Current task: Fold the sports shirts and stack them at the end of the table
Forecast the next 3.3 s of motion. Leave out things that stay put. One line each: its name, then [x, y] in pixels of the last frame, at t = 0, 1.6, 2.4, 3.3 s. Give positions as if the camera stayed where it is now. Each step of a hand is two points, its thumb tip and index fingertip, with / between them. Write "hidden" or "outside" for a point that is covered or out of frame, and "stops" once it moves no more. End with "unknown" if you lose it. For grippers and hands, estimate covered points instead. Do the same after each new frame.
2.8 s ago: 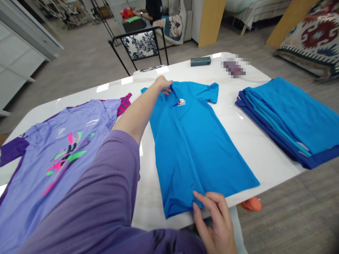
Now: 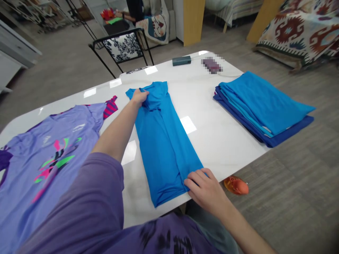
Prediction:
bright blue sports shirt: [163, 141] [155, 177] [153, 138] [156, 138]
left hand: [151, 86]/[147, 90] outside [126, 118]/[124, 115] [135, 121]/[131, 118]
right hand: [190, 184]/[187, 185] [212, 247]/[195, 237] [163, 110]/[167, 105] [164, 114]/[167, 110]

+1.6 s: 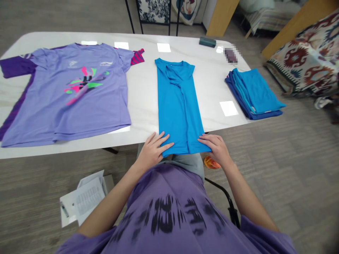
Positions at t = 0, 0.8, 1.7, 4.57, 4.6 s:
bright blue sports shirt: [179, 107] [178, 89] [177, 92] [257, 90] [257, 90]
lavender printed sports shirt: [77, 92] [77, 92] [77, 92] [83, 102] [83, 102]
left hand: [163, 150]/[175, 145] [166, 61]/[163, 60] [168, 70]/[165, 67] [111, 118]/[114, 115] [110, 118]/[112, 115]
right hand: [206, 146]/[198, 141] [194, 66]/[196, 66] [190, 73]/[192, 72] [117, 57]/[121, 59] [117, 56]/[121, 57]

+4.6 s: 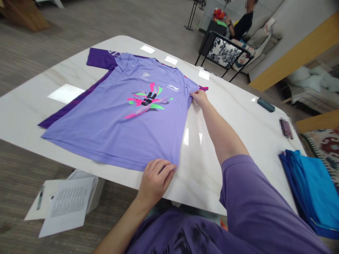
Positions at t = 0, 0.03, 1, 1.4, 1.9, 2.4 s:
lavender printed sports shirt: [135, 113] [135, 113] [215, 154] [242, 168] [238, 155] [258, 152]
left hand: [171, 170]/[175, 168] [170, 170]/[175, 169] outside/[296, 251] [227, 148]/[225, 136] [233, 118]/[228, 108] [240, 119]/[234, 108]

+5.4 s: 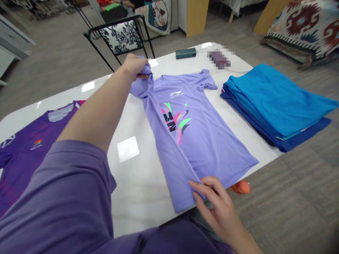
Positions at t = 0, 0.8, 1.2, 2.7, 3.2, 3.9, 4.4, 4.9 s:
lavender printed sports shirt: [193, 134] [192, 130] [193, 132] [189, 139] [192, 137] [177, 140] [179, 144] [178, 140]
left hand: [151, 62]/[147, 64] [145, 88]/[141, 85] [146, 80]/[142, 82] [225, 83]/[213, 79] [182, 54]/[185, 63] [165, 89]/[159, 80] [169, 79]/[160, 78] [169, 69]/[164, 73]
right hand: [197, 197]/[191, 183] [186, 197]/[183, 171] [178, 202]/[174, 175] [250, 162]/[253, 164] [252, 174]/[254, 172] [207, 178]/[201, 160] [196, 179]/[198, 150] [196, 176]/[199, 146]

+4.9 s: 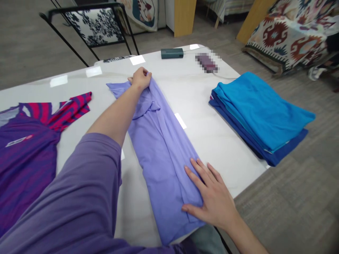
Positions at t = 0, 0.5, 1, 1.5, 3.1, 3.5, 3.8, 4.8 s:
lavender printed sports shirt: [164, 152] [161, 156] [161, 156] [156, 227] [151, 163] outside [272, 107] [252, 108]
left hand: [152, 70]/[146, 74] [151, 121]/[146, 105] outside outside unknown
right hand: [183, 208]/[186, 168] [183, 215]/[186, 176] outside/[203, 234] outside [177, 149]/[187, 137] unknown

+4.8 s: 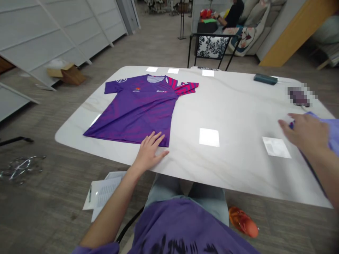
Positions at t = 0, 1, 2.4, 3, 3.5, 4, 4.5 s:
dark purple jersey with pink stripes: [140, 109] [149, 125] [199, 116] [204, 124] [204, 124] [193, 129] [196, 123]
left hand: [167, 151]/[165, 137] [189, 190]/[192, 172] [195, 86]/[190, 84] [170, 149]/[171, 134] [166, 111]/[165, 103] [166, 97]/[164, 89] [169, 143]/[174, 128]
right hand: [285, 120]/[290, 114] [209, 105]/[217, 101] [217, 88]/[225, 81] [229, 160]/[237, 144] [244, 125]/[248, 117] [246, 99]/[252, 99] [225, 142]/[232, 125]

